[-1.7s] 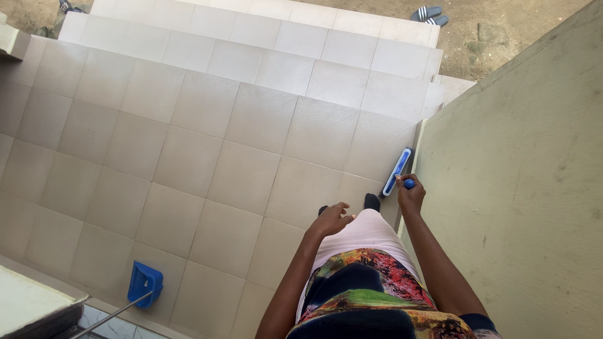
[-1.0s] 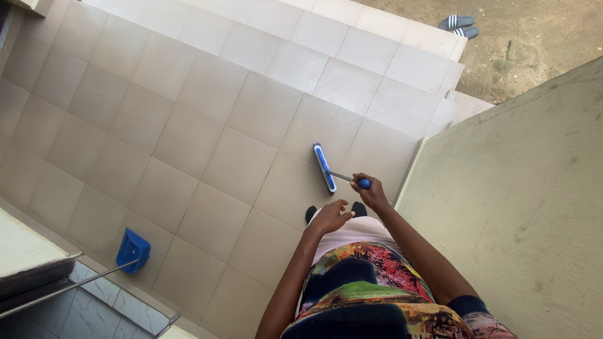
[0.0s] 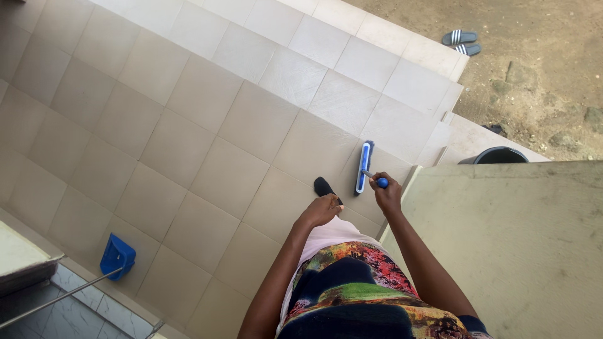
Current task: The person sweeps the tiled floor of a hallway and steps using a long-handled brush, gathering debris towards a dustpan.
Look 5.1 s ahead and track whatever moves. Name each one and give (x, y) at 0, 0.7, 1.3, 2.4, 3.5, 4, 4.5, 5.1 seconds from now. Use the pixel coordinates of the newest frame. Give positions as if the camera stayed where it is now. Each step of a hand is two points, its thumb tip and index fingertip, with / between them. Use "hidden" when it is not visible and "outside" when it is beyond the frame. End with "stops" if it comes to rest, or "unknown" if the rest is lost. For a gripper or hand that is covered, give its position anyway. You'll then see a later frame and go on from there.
blue and white long-handled brush: (367, 172) (307, 125) (277, 124) (299, 152) (318, 165) (340, 172) (292, 154) (295, 177)
left hand: (343, 207)/(334, 197) (315, 172)/(306, 168) (328, 131)/(320, 138) (339, 135)/(338, 147) (325, 137)/(326, 148) (337, 143)/(338, 150) (322, 139)/(325, 151) (323, 149)/(326, 160)
right hand: (370, 180)/(373, 180) (325, 124)/(327, 124) (301, 101)/(300, 101) (300, 147)/(299, 144) (320, 141)/(320, 142) (339, 151)/(335, 151) (287, 130)/(286, 127) (299, 154)/(297, 150)

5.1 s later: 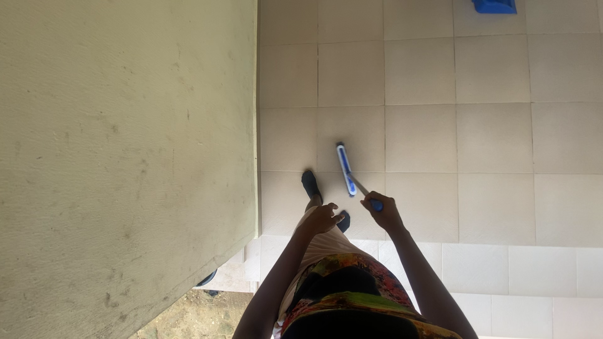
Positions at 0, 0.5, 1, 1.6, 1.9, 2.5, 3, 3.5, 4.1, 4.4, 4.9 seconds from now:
blue and white long-handled brush: (353, 179) (330, 157) (388, 150) (301, 121) (344, 114) (314, 98) (322, 78) (380, 68) (325, 53) (359, 40) (314, 2)
left hand: (342, 217)/(334, 207) (335, 195)/(327, 187) (337, 180)/(329, 172) (320, 162)/(313, 157) (316, 144)/(310, 140) (315, 141)/(309, 137) (331, 112)/(323, 109) (344, 88)/(335, 86) (347, 92)/(338, 90) (343, 61)/(334, 62) (319, 30)/(313, 34)
right hand: (361, 202)/(365, 204) (343, 173)/(346, 174) (387, 159)/(391, 161) (314, 138)/(318, 138) (357, 126)/(360, 128) (328, 111)/(331, 114) (337, 86)/(340, 89) (379, 72)/(381, 75) (334, 62)/(337, 63) (372, 42)/(374, 45) (323, 14)/(326, 15)

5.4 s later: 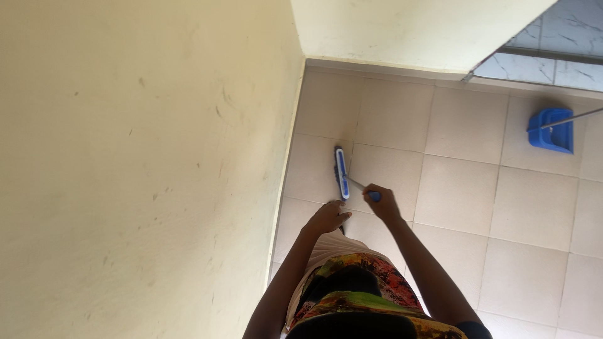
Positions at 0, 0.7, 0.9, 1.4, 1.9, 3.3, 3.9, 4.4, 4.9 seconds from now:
blue and white long-handled brush: (349, 178) (367, 152) (346, 138) (426, 131) (420, 109) (356, 24) (446, 38) (422, 14) (498, 38)
left hand: (350, 215)/(342, 204) (356, 204)/(351, 196) (360, 195)/(353, 186) (396, 162)/(385, 155) (407, 149)/(396, 145) (363, 64)/(357, 64) (379, 68)/(373, 68) (412, 62)/(405, 61) (456, 65)/(445, 64)
right hand: (364, 196)/(364, 195) (373, 172)/(372, 170) (357, 155)/(356, 153) (438, 143)/(437, 141) (427, 126)/(425, 124) (364, 42)/(365, 38) (442, 50)/(443, 48) (419, 39)/(422, 37) (506, 54)/(507, 54)

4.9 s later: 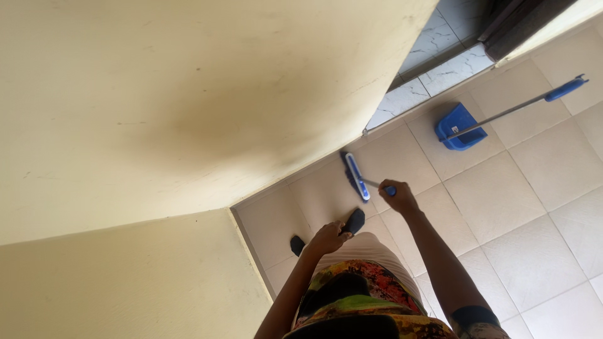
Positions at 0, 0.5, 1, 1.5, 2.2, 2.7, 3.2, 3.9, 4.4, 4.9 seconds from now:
blue and white long-handled brush: (365, 181) (368, 177) (375, 168) (426, 142) (438, 149) (405, 164) (449, 193) (467, 216) (460, 213) (460, 217)
left hand: (350, 235)/(341, 225) (359, 222)/(349, 213) (373, 215)/(364, 204) (381, 170)/(375, 161) (390, 156)/(388, 148) (396, 171)/(396, 163) (403, 190)/(403, 180) (427, 204)/(430, 197) (431, 194)/(436, 192) (415, 197)/(419, 196)
right hand: (380, 192)/(380, 191) (374, 200)/(376, 201) (387, 187)/(387, 185) (437, 160)/(437, 158) (443, 176)/(444, 174) (404, 191)/(405, 189) (436, 212)/(439, 210) (451, 213)/(448, 219) (440, 217)/(440, 217) (433, 211)/(432, 220)

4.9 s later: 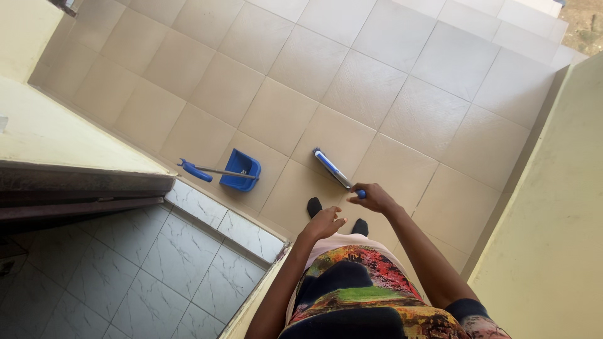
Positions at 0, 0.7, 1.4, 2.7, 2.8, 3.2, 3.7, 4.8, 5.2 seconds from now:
blue and white long-handled brush: (337, 174) (388, 199) (321, 165) (316, 152) (326, 152) (396, 157) (372, 135) (445, 133) (385, 102)
left hand: (346, 220)/(338, 210) (349, 230)/(341, 219) (339, 223)/(330, 213) (332, 203)/(327, 194) (337, 200)/(333, 191) (355, 188)/(349, 180) (349, 181)/(341, 175) (391, 168)/(384, 160) (377, 157)/(369, 150)
right hand: (347, 200)/(352, 191) (384, 197)/(392, 203) (362, 183)/(361, 181) (356, 172)/(354, 171) (364, 171)/(363, 171) (402, 157)/(405, 165) (390, 135)/(391, 140) (471, 136)/(471, 143) (421, 109)/(418, 113)

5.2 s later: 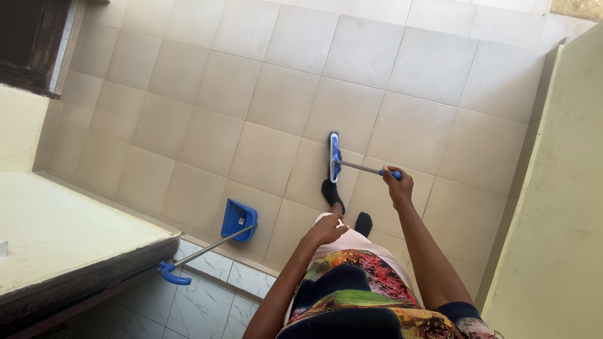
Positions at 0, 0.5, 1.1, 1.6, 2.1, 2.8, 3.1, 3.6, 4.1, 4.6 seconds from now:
blue and white long-handled brush: (348, 164) (396, 158) (346, 139) (340, 120) (427, 115) (372, 89) (358, 82) (444, 70) (401, 57) (368, 43)
left hand: (348, 228)/(341, 217) (349, 212)/(342, 202) (326, 187)/(320, 179) (340, 170)/(333, 163) (359, 150)/(352, 143) (366, 138)/(356, 134) (388, 135)/(379, 131) (392, 105)/(383, 101) (378, 87)/(368, 86) (378, 86)/(368, 85)
right hand: (384, 167)/(384, 168) (436, 159)/(437, 164) (371, 138)/(373, 141) (396, 122)/(397, 125) (446, 111)/(449, 119) (400, 79)/(401, 84) (414, 74)/(413, 80) (464, 66)/(466, 74) (412, 57)/(414, 63) (417, 35)/(416, 41)

